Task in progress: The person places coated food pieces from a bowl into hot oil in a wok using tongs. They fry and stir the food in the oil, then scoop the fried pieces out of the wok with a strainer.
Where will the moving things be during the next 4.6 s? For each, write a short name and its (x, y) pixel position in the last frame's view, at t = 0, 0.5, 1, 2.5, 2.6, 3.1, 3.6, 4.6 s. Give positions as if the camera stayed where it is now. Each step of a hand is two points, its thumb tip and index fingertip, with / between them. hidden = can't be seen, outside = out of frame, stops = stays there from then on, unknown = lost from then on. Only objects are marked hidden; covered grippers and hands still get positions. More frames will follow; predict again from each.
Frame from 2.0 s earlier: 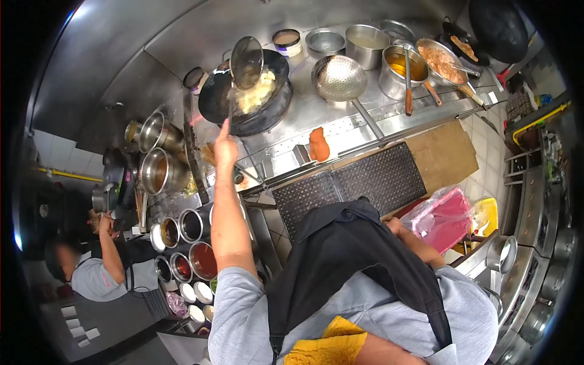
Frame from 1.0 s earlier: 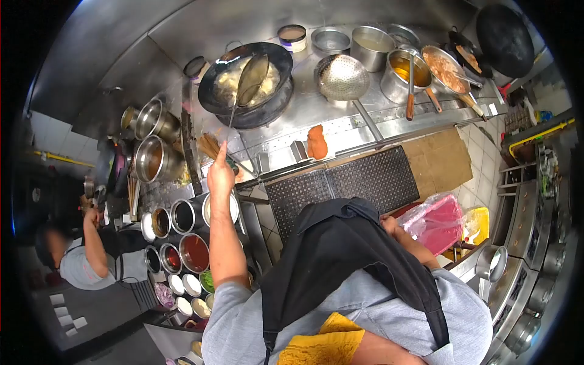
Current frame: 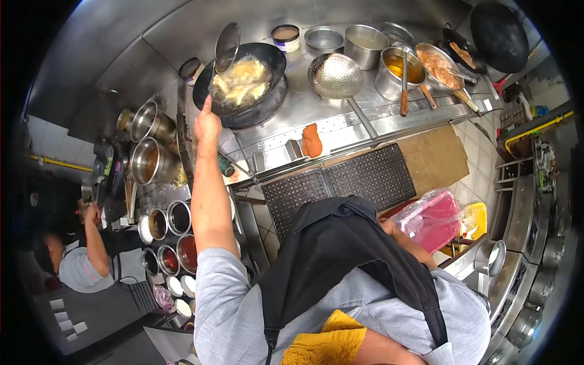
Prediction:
wire mesh skimmer with long handle: (226, 47) (215, 71) (208, 66) (242, 63) (241, 60) (252, 63) (246, 80) (220, 70)
battered golden food pieces: (242, 81) (244, 80) (243, 86) (256, 86) (253, 86) (249, 90) (235, 86) (242, 81)
left hand: (211, 117)/(211, 97) (199, 130)/(197, 113) (194, 144)/(190, 124) (215, 156)/(213, 138) (216, 157)/(213, 136) (230, 159)/(229, 136) (223, 165)/(226, 142) (210, 133)/(206, 115)

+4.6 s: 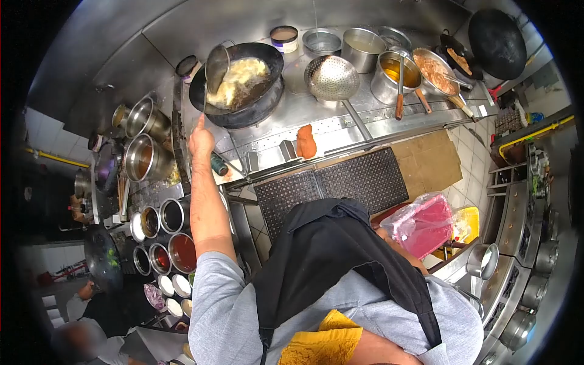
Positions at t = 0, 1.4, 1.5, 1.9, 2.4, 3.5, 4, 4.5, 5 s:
wire mesh skimmer with long handle: (217, 68) (222, 85) (223, 81) (210, 62) (220, 73) (252, 77) (213, 67) (222, 77) (235, 70)
battered golden food pieces: (239, 80) (249, 76) (249, 75) (251, 78) (247, 79) (232, 94) (233, 89) (238, 87) (228, 88)
left hand: (206, 130)/(202, 113) (210, 135)/(214, 132) (212, 138)/(213, 132) (201, 140)/(196, 128) (222, 125)/(218, 113) (214, 162)/(215, 144) (202, 155)/(200, 140) (205, 154)/(204, 139) (214, 135)/(213, 121)

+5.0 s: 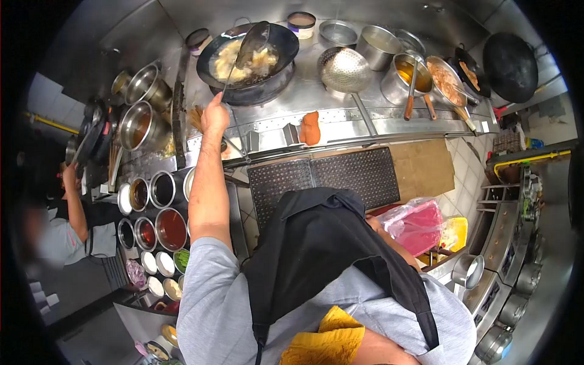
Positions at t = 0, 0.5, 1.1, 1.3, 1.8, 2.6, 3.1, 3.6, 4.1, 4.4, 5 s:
wire mesh skimmer with long handle: (253, 45) (252, 32) (240, 42) (212, 39) (206, 46) (262, 39) (261, 54) (206, 54) (242, 40) (270, 52) (237, 35)
battered golden food pieces: (242, 62) (249, 62) (249, 65) (245, 59) (247, 59) (261, 63) (250, 70) (253, 64) (262, 64) (257, 61) (252, 61)
left hand: (220, 108)/(221, 93) (221, 111)/(220, 95) (213, 123)/(212, 109) (200, 113)/(196, 101) (204, 110)/(199, 98) (197, 109)/(203, 91) (209, 139)/(212, 120) (200, 114)/(196, 103) (208, 122)/(206, 108) (222, 135)/(223, 117) (212, 137)/(209, 121)

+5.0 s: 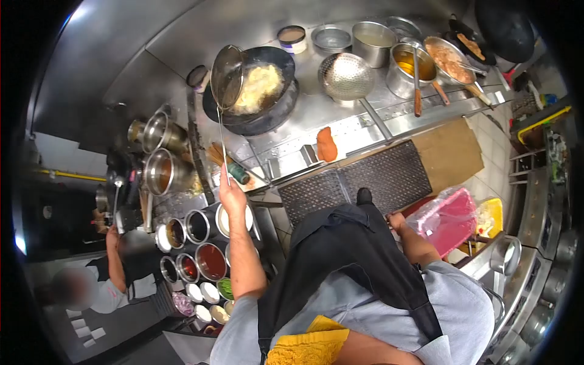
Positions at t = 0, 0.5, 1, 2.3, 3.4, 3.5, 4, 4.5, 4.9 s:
wire mesh skimmer with long handle: (227, 77) (204, 80) (202, 82) (204, 95) (253, 79) stops
left hand: (230, 179)/(223, 164) (226, 166)/(215, 156) (224, 164)/(213, 155) (229, 157)/(218, 148) (238, 139)/(230, 130) (237, 146)/(230, 138) (283, 212)/(286, 210) (295, 240)/(298, 240) (320, 254)/(323, 252)
right hand: (385, 216)/(385, 218) (346, 151)/(340, 152) (320, 144)/(317, 138) (350, 166)/(348, 173) (395, 207)/(396, 208) (398, 205)/(397, 206) (386, 222)/(389, 219) (373, 207)/(377, 204) (368, 188)/(369, 185)

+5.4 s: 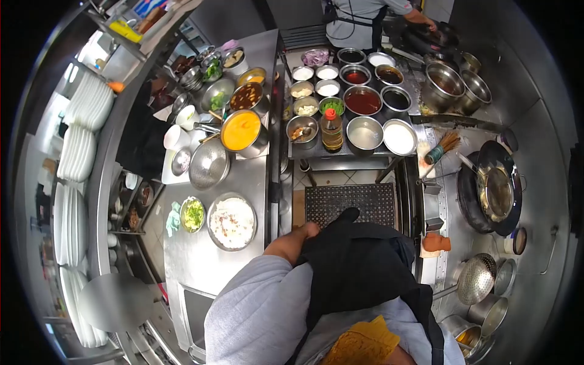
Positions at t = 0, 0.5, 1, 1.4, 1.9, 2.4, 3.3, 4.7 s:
wire mesh skimmer with long handle: (497, 192) (497, 192) (497, 194) (513, 161) (506, 179) (512, 169) (497, 197) (520, 232)
large perforated steel strainer: (476, 278) (476, 278) (476, 278) (476, 278) (476, 278) (475, 281) (490, 260) (482, 274)
battered golden food pieces: (493, 193) (493, 193) (493, 193) (495, 193) (493, 195) (491, 193) (498, 210) (478, 274)
left hand: (318, 233)/(317, 234) (396, 170)/(398, 171) (470, 169)/(469, 170) (475, 138)/(479, 136) (471, 152)/(476, 153) (477, 121)/(485, 125) (467, 167)/(471, 164) (474, 192)/(485, 191)
right hand: (406, 276)/(406, 277) (387, 292)/(388, 290) (353, 294)/(350, 293) (363, 283)/(360, 281) (411, 316)/(409, 312) (435, 297)/(431, 295) (460, 273)/(459, 275) (457, 281)/(455, 280)

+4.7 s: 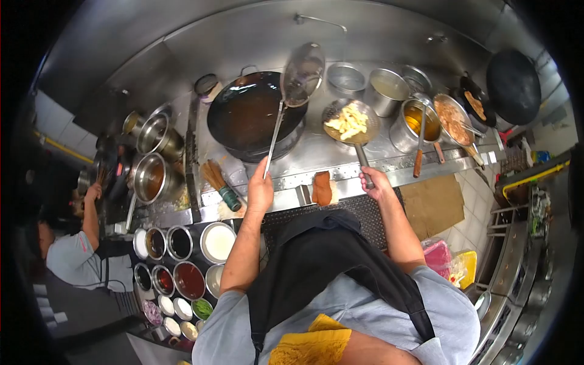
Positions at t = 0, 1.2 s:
large perforated steel strainer: (350, 123) (311, 155)
battered golden food pieces: (348, 121) (307, 149)
left hand: (267, 174)/(265, 157) (284, 268)/(282, 263)
right hand: (363, 168)/(362, 170) (400, 192)/(392, 186)

